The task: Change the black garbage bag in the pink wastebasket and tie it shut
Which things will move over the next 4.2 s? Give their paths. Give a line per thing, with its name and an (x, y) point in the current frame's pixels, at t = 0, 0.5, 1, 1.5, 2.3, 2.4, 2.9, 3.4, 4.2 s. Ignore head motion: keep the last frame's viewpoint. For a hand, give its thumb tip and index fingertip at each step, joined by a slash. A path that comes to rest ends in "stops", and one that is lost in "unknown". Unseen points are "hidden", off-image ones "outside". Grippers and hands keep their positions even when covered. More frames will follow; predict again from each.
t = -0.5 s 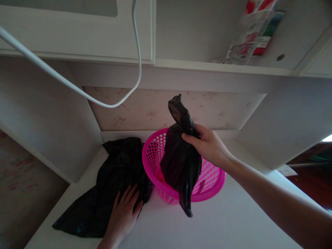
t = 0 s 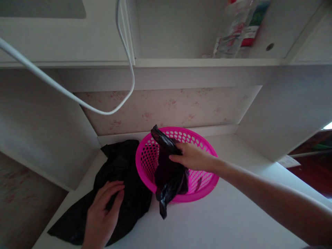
black garbage bag with trash: (170, 173) (173, 168) (174, 167) (172, 169) (176, 158) (175, 156) (176, 161) (179, 173) (177, 171)
left hand: (121, 193)/(123, 189) (168, 160)/(171, 155) (157, 155)/(163, 157) (162, 160)/(165, 161) (156, 148)/(155, 145) (138, 141)/(134, 140) (139, 172)/(141, 166) (132, 211)/(148, 207) (128, 172)/(119, 159)
right hand: (171, 158)/(174, 158) (174, 156)/(168, 154) (191, 153)/(185, 152) (179, 157)/(176, 160) (197, 133)/(195, 132) (212, 128)/(209, 127) (215, 152)/(215, 146) (232, 187)/(223, 188) (224, 163)/(222, 164)

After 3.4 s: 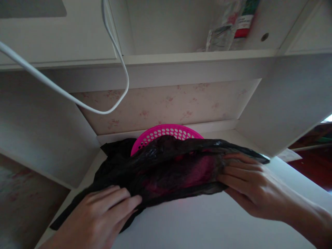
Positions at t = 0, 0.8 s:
left hand: (126, 207)/(142, 203) (124, 170)/(115, 157)
right hand: (224, 182)/(216, 183) (219, 159)/(217, 160)

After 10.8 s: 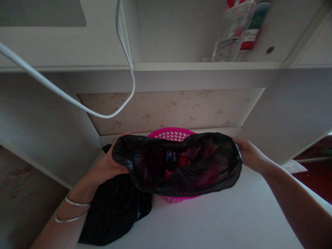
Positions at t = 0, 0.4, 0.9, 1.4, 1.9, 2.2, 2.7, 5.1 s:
black garbage bag with trash: (177, 165) (179, 171) (174, 154) (175, 153) (177, 150) (175, 156) (172, 157) hidden
left hand: (133, 169)/(129, 135) (175, 147)/(168, 139) (119, 126)/(110, 123) (120, 136)/(115, 126) (134, 151)/(136, 136) (171, 158)/(173, 131) (177, 137)/(173, 131) unknown
right hand: (219, 157)/(215, 146) (184, 148)/(172, 126) (224, 132)/(226, 137) (223, 132)/(227, 128) (217, 144)/(211, 131) (176, 137)/(171, 130) (171, 171)/(161, 141) unknown

